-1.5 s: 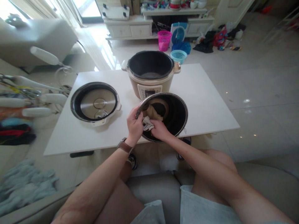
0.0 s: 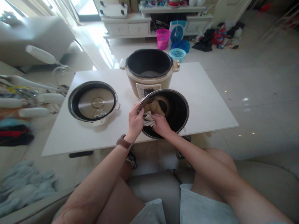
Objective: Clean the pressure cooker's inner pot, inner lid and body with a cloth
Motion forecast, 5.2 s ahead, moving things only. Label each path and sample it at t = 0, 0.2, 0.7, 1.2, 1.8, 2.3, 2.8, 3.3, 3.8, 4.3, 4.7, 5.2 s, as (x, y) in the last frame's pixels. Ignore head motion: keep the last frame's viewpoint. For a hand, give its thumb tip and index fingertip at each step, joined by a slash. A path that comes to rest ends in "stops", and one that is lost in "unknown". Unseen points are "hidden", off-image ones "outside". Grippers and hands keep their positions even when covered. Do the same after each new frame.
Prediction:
black inner pot: (163, 114) (162, 114) (160, 115) (160, 120) (160, 120) (158, 116) (159, 116) (159, 115) (165, 115) (159, 114) (168, 114) (162, 114)
beige patterned cloth: (152, 113) (158, 106) (156, 119) (168, 104) (160, 109) (165, 121) (162, 124) (166, 119) (165, 121) (166, 119) (168, 122) (169, 119)
left hand: (144, 107)/(147, 102) (145, 107)/(148, 101) (142, 109)/(143, 104) (137, 103)/(137, 98) (154, 106)/(158, 104) (156, 126)/(161, 125) (159, 132)/(166, 131) (165, 129)/(173, 126) (160, 130)/(168, 128) (163, 131)/(172, 125) (164, 131)/(170, 130) (166, 130)/(174, 127)
right hand: (153, 121)/(146, 118) (160, 114)/(155, 111) (159, 121)/(154, 119) (175, 104)/(168, 97) (179, 99)/(176, 95) (175, 110)/(172, 105) (176, 105)/(170, 102) (178, 106)/(172, 100) (180, 103)/(174, 98) (179, 110)/(180, 111) (183, 105)/(177, 97) (179, 108)/(174, 102)

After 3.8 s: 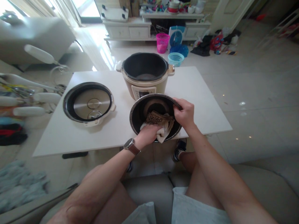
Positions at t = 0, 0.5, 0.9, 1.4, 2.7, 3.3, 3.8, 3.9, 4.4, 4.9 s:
black inner pot: (156, 118) (152, 117) (159, 117) (154, 117) (151, 118) (144, 117) (148, 119) (147, 120) (144, 118) (149, 118)
beige patterned cloth: (160, 124) (161, 122) (163, 125) (164, 121) (155, 125) (157, 119) (156, 124) (156, 125) (157, 118) (156, 123)
left hand: (155, 132)/(163, 130) (158, 133)/(166, 128) (158, 134)/(164, 133) (160, 132)/(168, 129) (151, 131)/(154, 132) (155, 130)/(163, 127) (151, 132)/(155, 133) (152, 132)/(157, 133) (156, 129)/(165, 125) (152, 131)/(155, 133)
right hand: (174, 106)/(168, 101) (173, 113)/(174, 114) (177, 108)/(171, 101) (173, 111)/(168, 105) (172, 111)/(166, 104) (167, 117)/(164, 108) (170, 112)/(164, 102) (169, 112)/(163, 103) (167, 116)/(163, 107) (171, 111)/(165, 102)

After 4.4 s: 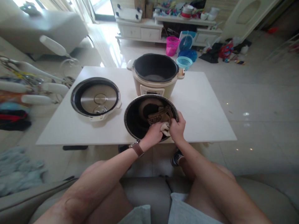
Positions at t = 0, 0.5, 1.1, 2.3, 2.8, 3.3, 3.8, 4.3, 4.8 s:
black inner pot: (151, 118) (157, 119) (150, 119) (150, 118) (157, 120) (153, 118) (152, 119) (156, 119) (151, 118)
left hand: (160, 131)/(169, 128) (155, 132)/(158, 134) (159, 131)/(168, 128) (160, 130)/(169, 126) (154, 133)/(158, 134) (157, 130)/(167, 128) (158, 131)/(166, 131) (155, 133)/(160, 135) (161, 130)/(171, 125)
right hand: (173, 119)/(170, 110) (177, 114)/(172, 105) (171, 120)/(169, 113) (172, 120)/(170, 112) (176, 113)/(175, 103) (173, 116)/(169, 107) (171, 115)/(170, 110) (174, 114)/(170, 105) (173, 117)/(169, 111)

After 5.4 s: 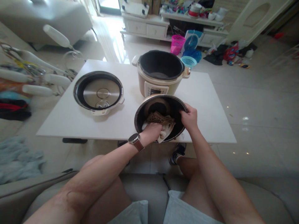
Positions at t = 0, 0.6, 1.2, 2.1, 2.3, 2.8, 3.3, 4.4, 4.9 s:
black inner pot: (162, 118) (152, 116) (156, 116) (153, 116) (154, 116) (160, 117) (154, 116) (159, 116) (152, 116)
beige patterned cloth: (163, 124) (162, 118) (160, 123) (164, 117) (162, 121) (162, 124) (163, 118) (164, 122) (163, 117)
left hand: (158, 132)/(163, 132) (161, 128)/(171, 124) (156, 130)/(159, 132) (162, 128)/(172, 123) (159, 130)/(168, 130) (157, 132)/(163, 132) (161, 128)/(171, 125) (160, 130)/(167, 131) (161, 127)/(169, 127)
right hand: (180, 111)/(175, 104) (174, 115)/(170, 111) (176, 110)/(174, 104) (174, 115)/(171, 111) (174, 114)/(171, 112) (178, 111)/(175, 109) (175, 115)/(172, 110) (178, 111)/(175, 110) (173, 116)/(170, 112)

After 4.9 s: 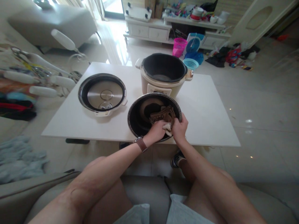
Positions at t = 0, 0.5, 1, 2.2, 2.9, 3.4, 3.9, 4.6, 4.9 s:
black inner pot: (155, 118) (161, 119) (158, 119) (159, 119) (154, 118) (160, 118) stops
beige patterned cloth: (165, 119) (163, 124) (165, 124) (163, 125) (162, 121) (161, 124) (160, 124) stops
left hand: (163, 129)/(171, 129) (158, 133)/(162, 133) (159, 131)/(167, 132) (158, 132)/(165, 134) (160, 130)/(168, 130) (156, 133)/(160, 134) unknown
right hand: (175, 119)/(173, 114) (180, 113)/(177, 108) (177, 114)/(173, 110) (179, 112)/(174, 108) (175, 117)/(172, 112) (179, 113)/(174, 106) (177, 116)/(172, 112) (178, 115)/(175, 105) (177, 115)/(173, 108)

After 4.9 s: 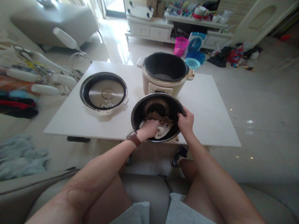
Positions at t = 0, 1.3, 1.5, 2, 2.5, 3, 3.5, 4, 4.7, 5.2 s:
beige patterned cloth: (160, 124) (164, 124) (165, 117) (165, 124) (164, 125) (157, 115) (164, 126) (167, 119) (165, 125) (166, 118)
left hand: (156, 130)/(160, 131) (157, 130)/(164, 132) (163, 128)/(172, 123) (159, 133)/(167, 134) (158, 132)/(165, 132) (153, 121)/(160, 118) (159, 134)/(165, 137) (165, 129)/(176, 124) (158, 133)/(164, 133) (164, 128)/(173, 126)

